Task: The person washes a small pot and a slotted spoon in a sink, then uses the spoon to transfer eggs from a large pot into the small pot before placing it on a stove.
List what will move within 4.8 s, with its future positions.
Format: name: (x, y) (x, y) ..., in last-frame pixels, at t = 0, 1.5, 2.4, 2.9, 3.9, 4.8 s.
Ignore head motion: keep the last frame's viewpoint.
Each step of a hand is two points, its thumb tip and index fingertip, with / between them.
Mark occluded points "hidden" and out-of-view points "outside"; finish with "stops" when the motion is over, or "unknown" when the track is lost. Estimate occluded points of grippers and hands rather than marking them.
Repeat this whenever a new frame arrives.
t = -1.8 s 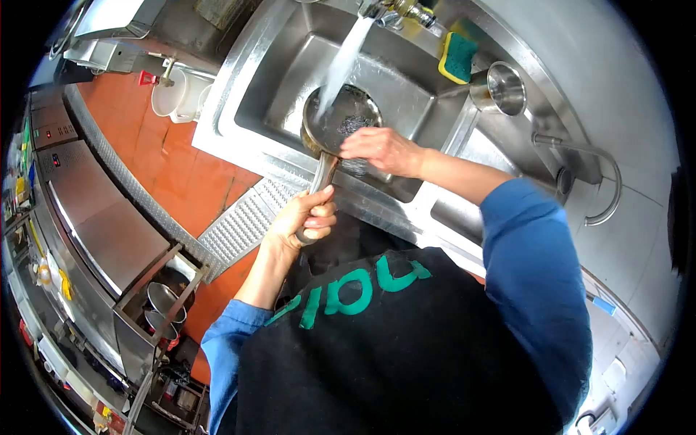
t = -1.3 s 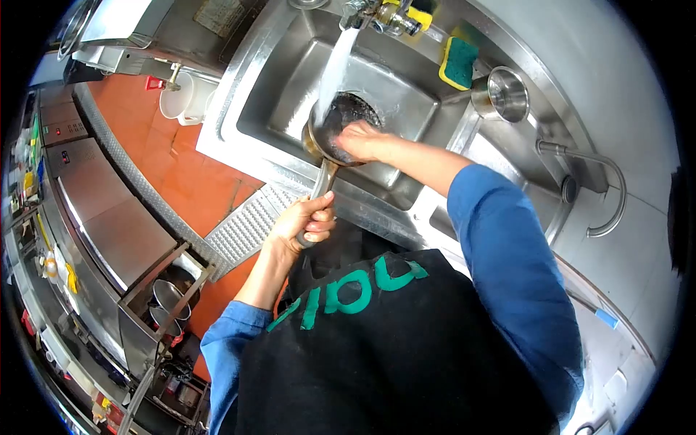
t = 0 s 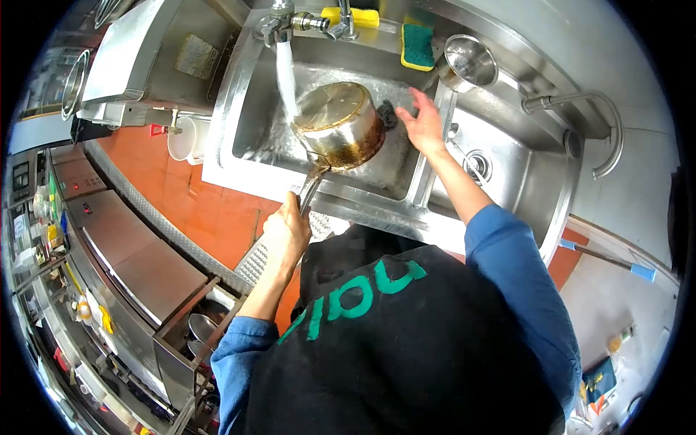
small steel saucepan: (338, 126) (518, 159) stops
slotted steel spoon: hidden (525, 160) (319, 168) (288, 155) (297, 138) (283, 116)
green and yellow sponge: (418, 47) (418, 47) (418, 47) (302, 140) (331, 121) (283, 139)
left hand: (307, 210)/(294, 204) (478, 213)/(475, 219) (339, 179)/(348, 176) (308, 151)/(307, 158) (304, 142)/(319, 157) (298, 151)/(311, 167)
right hand: (398, 111)/(412, 91) (536, 198)/(540, 176) (384, 84)/(392, 67) (330, 142)/(297, 139) (334, 114)/(325, 116) (290, 139)/(287, 146)

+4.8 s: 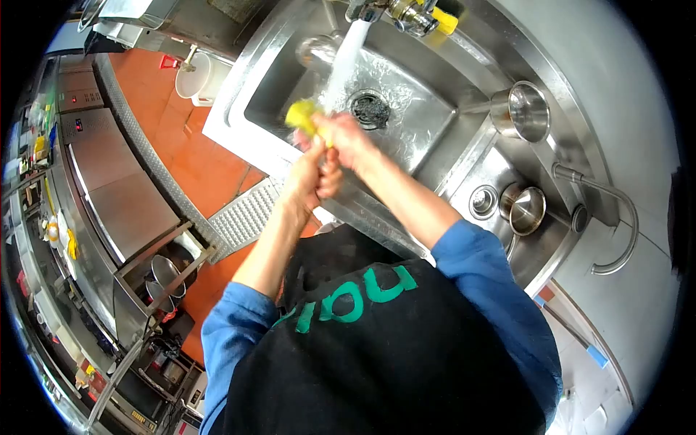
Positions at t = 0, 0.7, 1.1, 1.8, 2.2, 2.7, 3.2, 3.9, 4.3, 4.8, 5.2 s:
slotted steel spoon: (319, 98) (314, 174) (305, 172) (332, 174) (327, 183) (314, 149) (334, 158) (344, 152) (330, 142) (301, 159) (320, 181)
green and yellow sponge: (306, 117) (349, 122) (323, 108) (389, 104) (342, 108) (353, 144) (347, 112) (351, 105) (326, 136) (340, 76) (328, 109)
left hand: (319, 137)/(328, 160) (311, 198)/(311, 215) (320, 197)/(323, 217) (324, 194)/(329, 209) (318, 206)/(324, 234) (318, 159)/(320, 171) (322, 159)/(338, 182) (311, 147)/(335, 181) (301, 121)/(332, 152) (288, 190)/(287, 220) (298, 213)/(291, 237)
right hand: (314, 119)/(307, 125) (335, 108)/(313, 94) (335, 103)/(328, 106) (391, 100)/(398, 96) (341, 104)/(338, 92) (360, 137)/(344, 133) (338, 108)/(337, 113) (351, 92)/(338, 100) (324, 132)/(324, 123) (328, 87)/(328, 72) (332, 100)/(330, 108)

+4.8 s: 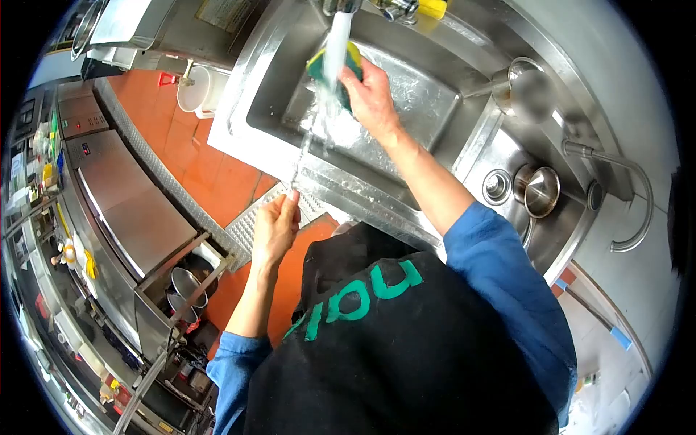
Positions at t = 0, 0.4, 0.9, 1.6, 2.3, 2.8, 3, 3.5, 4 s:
steel wool scrubber: (376, 104) (376, 104) (376, 104) (376, 104) (376, 104) (376, 104) (376, 104) (345, 119) hidden
slotted steel spoon: (301, 158) (328, 174) (321, 154) (339, 155) (360, 117) (350, 116) (341, 118) (347, 123) (354, 123)
green and yellow sponge: (334, 72) (330, 106) (353, 105) (348, 128) (361, 135) (461, 20) (463, 44) stops
left hand: (295, 191)/(297, 220) (307, 213)/(303, 237) (316, 180)/(321, 210) (336, 172)/(342, 197) (343, 144)/(352, 145) (352, 123)/(345, 101) (342, 128)/(338, 117) (359, 134)/(362, 135) (363, 133)/(368, 139)
right hand: (324, 84)/(322, 70) (331, 97)/(331, 106) (353, 97)/(344, 102) (345, 111)/(332, 118) (362, 121)/(348, 131) (459, 37)/(466, 1) (407, 70)/(405, 47) (346, 115)/(339, 108) (349, 98)/(346, 92)

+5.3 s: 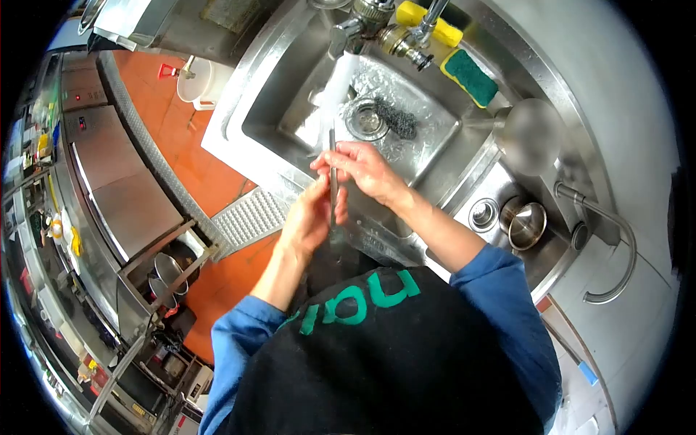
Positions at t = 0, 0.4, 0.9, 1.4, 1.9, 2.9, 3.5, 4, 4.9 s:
small steel saucepan: (524, 223) (524, 223) (524, 223) (524, 223) (524, 223) (538, 238) (145, 304) (185, 367) (224, 341)
slotted steel spoon: (332, 152) (348, 127) (319, 144) (284, 166) (296, 185) (228, 293) (253, 371) (206, 366) (215, 353)
chrome tap handle: hidden hidden hidden (408, 19) (432, 78) hidden hidden hidden hidden
left hand: (323, 173)/(341, 177) (329, 90)/(342, 85) (321, 112)/(331, 107) (256, 191)/(274, 168) (272, 218)/(275, 221) (238, 294)/(242, 293) (254, 369)/(259, 364) (205, 372)/(206, 359) (212, 351)/(215, 352)
right hand: (328, 155)/(320, 162) (370, 109)/(357, 115) (370, 49)/(375, 34) (375, 26)/(374, 19) (491, 257)/(506, 246) (489, 305)/(503, 294) (204, 356)/(198, 350) (191, 374)/(196, 371) (155, 269)/(152, 269)

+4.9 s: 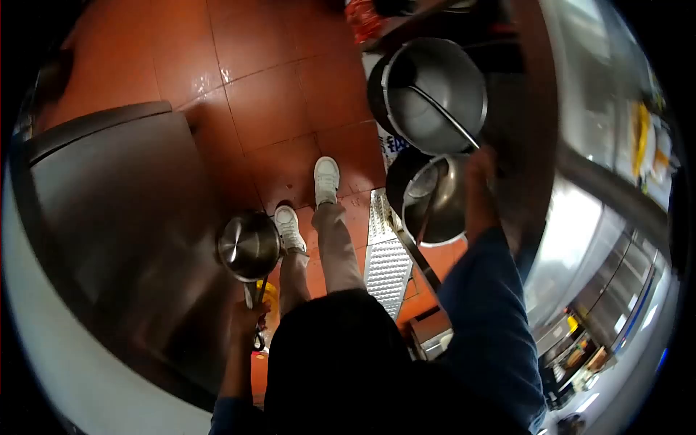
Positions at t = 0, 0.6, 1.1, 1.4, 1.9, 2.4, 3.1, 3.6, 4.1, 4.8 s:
small steel saucepan: (249, 246) (158, 158) hidden hidden hidden hidden hidden hidden hidden hidden
slotted steel spoon: (261, 299) (200, 214) outside hidden hidden hidden hidden hidden hidden hidden
long steel ladle with black grip: (444, 115) (417, 109) outside hidden hidden hidden hidden hidden hidden hidden
left hand: (271, 302)/(267, 306) (189, 246)/(190, 266) outside/(119, 3) unknown
right hand: (483, 160)/(489, 157) (399, 156)/(403, 170) (337, 59)/(400, 90) unknown

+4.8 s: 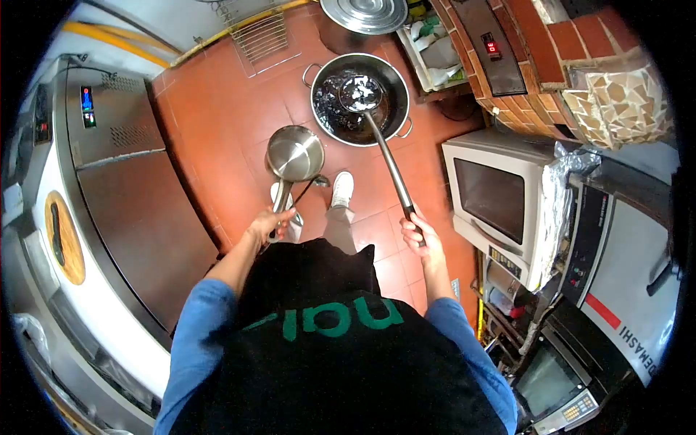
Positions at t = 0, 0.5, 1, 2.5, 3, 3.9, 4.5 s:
small steel saucepan: (295, 153) (300, 139) (305, 133) (266, 146) (300, 133) (305, 115) (269, 122)
slotted steel spoon: (300, 197) (315, 182) (309, 187) (275, 196) (301, 183) (308, 167) (287, 169)
long steel ladle with black grip: (385, 152) (369, 202) (370, 206) (378, 145) (393, 163) (366, 175) (385, 129)
left hand: (295, 210)/(286, 220) (313, 192)/(301, 201) (302, 205)/(290, 207) (269, 215)/(261, 223) (301, 194)/(289, 197) (308, 180)/(293, 185) (276, 200)/(268, 204)
right hand: (414, 215)/(408, 202) (419, 288)/(409, 261) (407, 297)/(414, 263) (393, 189)/(391, 189) (430, 245)/(422, 227) (403, 286)/(410, 251) (388, 158)/(392, 149)

